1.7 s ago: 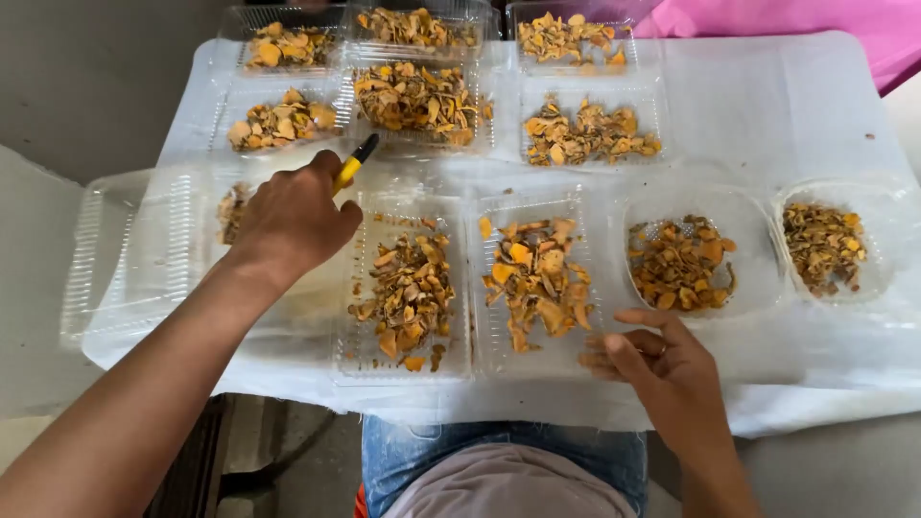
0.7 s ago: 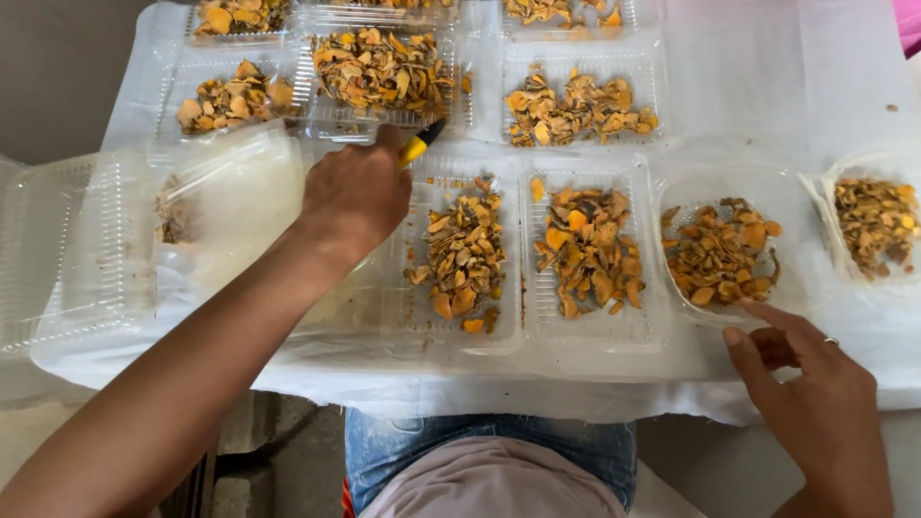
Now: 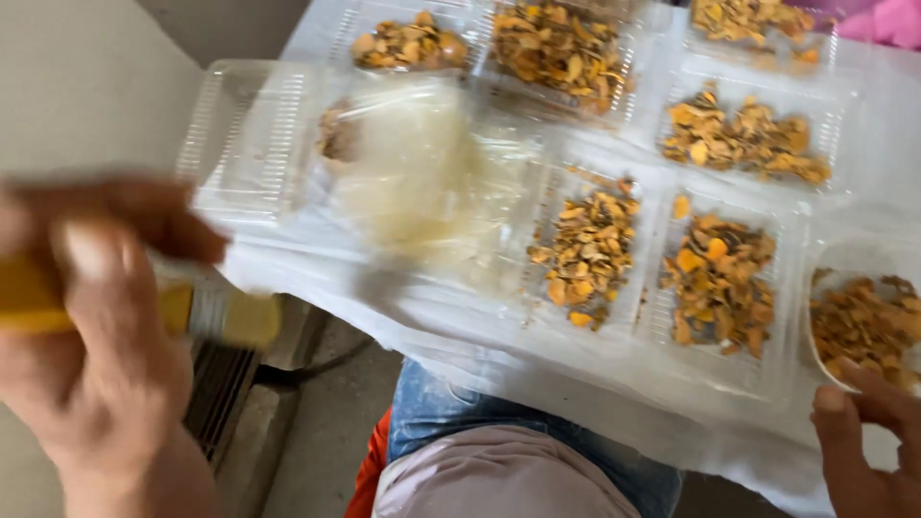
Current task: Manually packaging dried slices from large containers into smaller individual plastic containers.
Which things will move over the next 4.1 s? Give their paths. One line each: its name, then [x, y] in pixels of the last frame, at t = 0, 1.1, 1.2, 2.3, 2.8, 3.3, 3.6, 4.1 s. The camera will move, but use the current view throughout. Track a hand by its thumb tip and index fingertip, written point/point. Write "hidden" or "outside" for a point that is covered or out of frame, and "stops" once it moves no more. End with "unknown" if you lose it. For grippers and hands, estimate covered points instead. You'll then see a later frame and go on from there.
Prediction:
yellow-handled paintbrush: [101, 299] [407, 293] [488, 397] [595, 468] [586, 464] [573, 464] [576, 490] [582, 489]
small clear zip bag: hidden [452, 250] [576, 300] [724, 457] [703, 455] [692, 481] [674, 492] [720, 517]
left hand: [92, 232]/[177, 217] [428, 252]/[439, 230] [559, 403]/[563, 376] [661, 450]/[706, 424] [590, 475]/[661, 449] [609, 465]/[698, 454] [642, 514]/[666, 508] outside
right hand: [814, 392]/[850, 362] [650, 362]/[636, 331] [663, 350]/[612, 274] outside/[632, 347] [762, 498]/[623, 341] outside/[625, 349] outside/[615, 408] outside/[633, 432]

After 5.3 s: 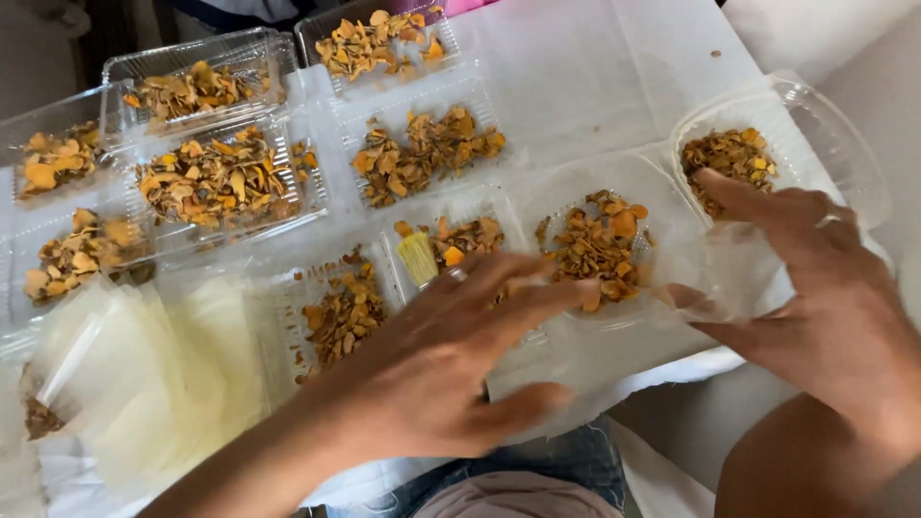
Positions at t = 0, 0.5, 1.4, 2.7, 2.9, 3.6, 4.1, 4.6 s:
small clear zip bag: [727, 273] [662, 280] [755, 235] [683, 245] [674, 242] [692, 248] [683, 253] [774, 237]
bunch of dried orange slices: [594, 248] [594, 248] [620, 250] [617, 217] [614, 214] [672, 231] [623, 253] [620, 241]
left hand: [563, 394]/[591, 285] [685, 356]/[685, 279] [583, 295]/[634, 222] [623, 215]/[621, 203] [617, 228]/[619, 231] [673, 182]/[703, 172] [642, 205]/[649, 196] [597, 268]/[629, 215]
right hand: [680, 300]/[710, 184] [641, 321]/[676, 202] [712, 302]/[763, 154] [651, 296]/[684, 164] [644, 299]/[670, 174] [649, 284]/[696, 175] [639, 294]/[703, 168] [714, 281]/[844, 174]

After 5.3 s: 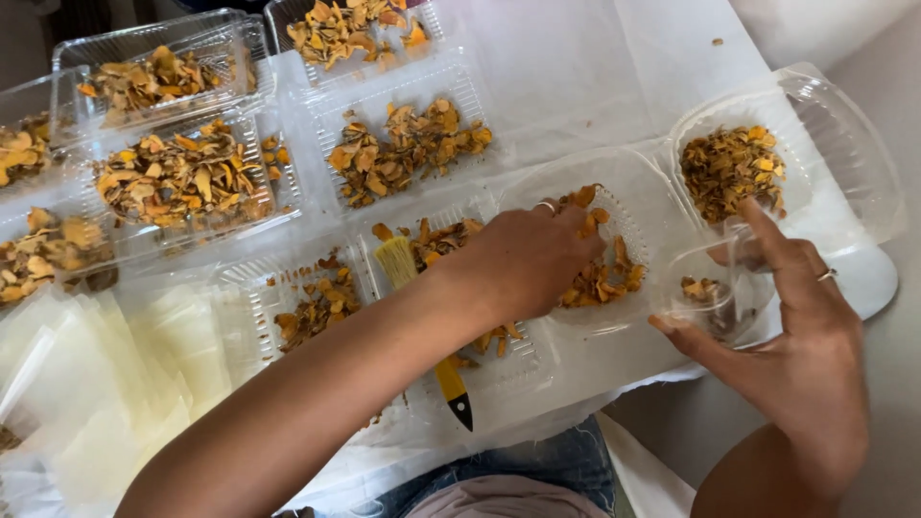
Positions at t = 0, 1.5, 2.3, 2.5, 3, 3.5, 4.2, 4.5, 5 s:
small clear zip bag: [712, 285] [669, 283] [668, 283] [663, 283] [662, 285] [663, 299] [647, 307] [677, 261] [672, 287]
bunch of dried orange slices: [596, 256] [620, 247] [627, 247] [621, 249] [646, 258] [653, 289] [652, 307] [685, 272] [692, 302]
left hand: [537, 265]/[590, 253] [605, 263]/[616, 234] [620, 241]/[626, 219] [636, 242]/[639, 212] [620, 245]/[626, 248] [639, 263]/[657, 264] [626, 289]/[604, 311] [614, 241]/[627, 257] [642, 311]/[666, 244]
right hand: [665, 320]/[752, 202] [639, 307]/[688, 202] [625, 307]/[687, 203] [617, 312]/[681, 205] [626, 310]/[697, 202] [612, 319]/[687, 217] [592, 335]/[676, 231] [672, 359]/[835, 223] [722, 346]/[785, 237]

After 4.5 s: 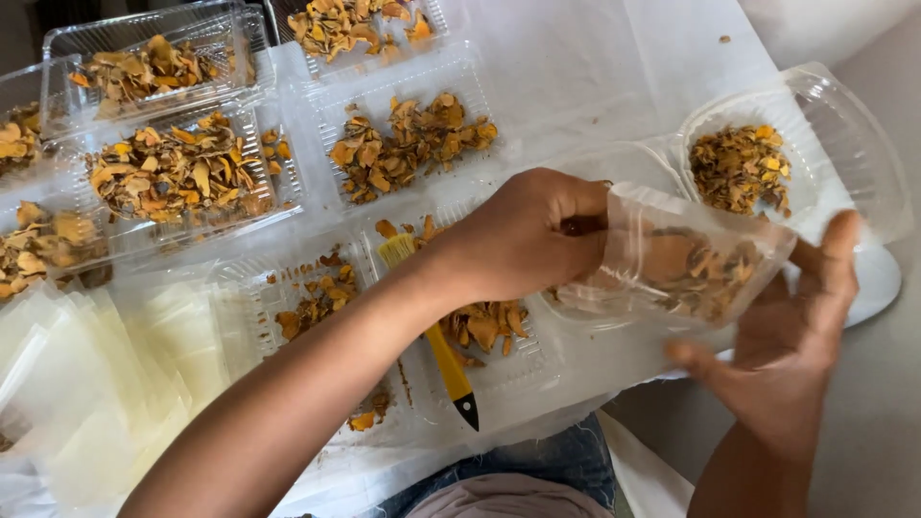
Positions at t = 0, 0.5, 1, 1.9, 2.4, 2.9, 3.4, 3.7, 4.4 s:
small clear zip bag: [691, 262] [685, 288] [668, 277] [678, 301] [661, 299] [727, 273] [783, 274] [773, 278] [729, 284]
bunch of dried orange slices: [699, 273] [706, 304] [683, 277] [689, 293] [670, 299] [743, 285] [780, 278] [773, 279] [739, 299]
left hand: [630, 242]/[642, 258] [656, 313]/[681, 245] [574, 271]/[646, 247] [600, 301]/[627, 268] [619, 307]/[609, 263] [720, 271]/[695, 286] [634, 299]/[665, 244] [638, 291]/[638, 276] [574, 268]/[597, 267]
right hand: [682, 360]/[851, 226] [734, 349]/[801, 240] [729, 298]/[748, 278] [738, 313]/[732, 309] [742, 329]/[732, 315] [635, 335]/[774, 182] [699, 307]/[831, 188] [693, 311]/[812, 190] [663, 345]/[749, 207]

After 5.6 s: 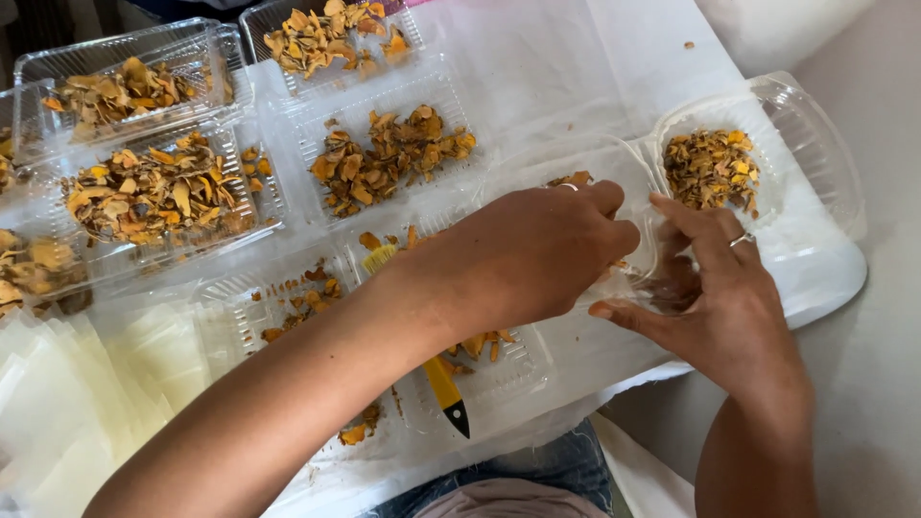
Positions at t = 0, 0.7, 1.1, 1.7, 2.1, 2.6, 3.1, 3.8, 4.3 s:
small clear zip bag: [659, 273] [646, 269] [705, 277] [672, 290] [665, 297] [691, 288] [682, 291] [680, 291] [663, 272]
bunch of dried orange slices: [671, 285] [652, 284] [698, 273] [664, 286] [655, 290] [684, 287] [675, 290] [671, 288] [657, 275]
left hand: [569, 267]/[586, 269] [623, 240]/[646, 218] [561, 331]/[562, 284] [568, 241]/[599, 201] [550, 242]/[595, 197] [592, 289]/[631, 271] [552, 296]/[566, 247] [532, 282]/[553, 293] [575, 244]/[589, 248]
right hand: [601, 317]/[655, 202] [592, 300]/[644, 198] [649, 318]/[721, 209] [633, 328]/[675, 221] [625, 333]/[672, 223] [655, 331]/[693, 217] [649, 336]/[693, 219] [650, 341]/[691, 221] [623, 330]/[672, 203]

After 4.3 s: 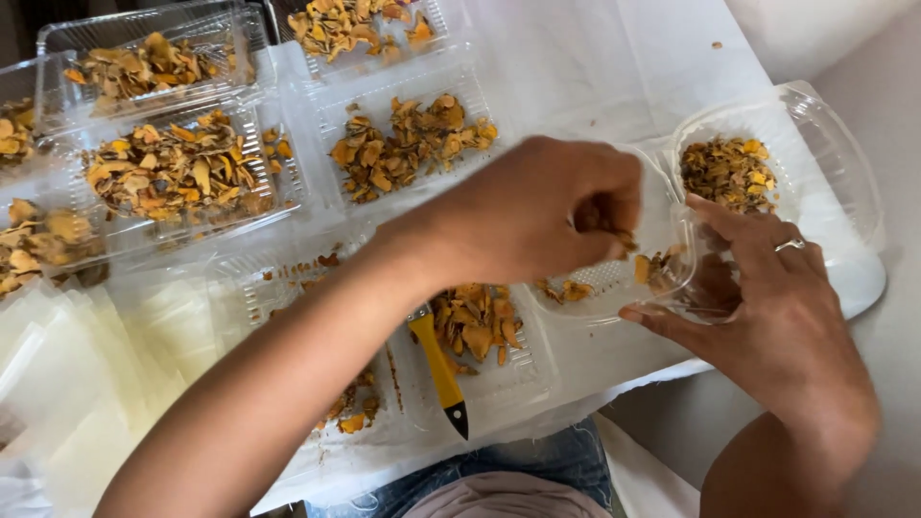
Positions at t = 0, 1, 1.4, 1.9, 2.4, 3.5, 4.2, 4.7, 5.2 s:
small clear zip bag: [684, 273] [674, 273] [649, 288] [669, 296] [686, 315] [686, 316] [680, 324] [683, 326] [692, 279]
bunch of dried orange slices: [676, 276] [666, 273] [662, 299] [679, 310] [686, 322] [687, 327] [681, 332] [684, 334] [689, 287]
left hand: [601, 240]/[617, 244] [640, 238]/[643, 179] [643, 269]/[612, 261] [672, 301]/[632, 303] [583, 259]/[616, 224] [566, 284]/[633, 289] [531, 273]/[550, 278] [533, 250]/[542, 274] [640, 199]/[626, 203]
right hand: [638, 329]/[696, 204] [623, 320]/[693, 206] [600, 331]/[648, 218] [607, 335]/[656, 233] [650, 353]/[673, 256] [651, 359]/[673, 254] [647, 370]/[669, 262] [650, 376]/[669, 260] [642, 324]/[707, 203]

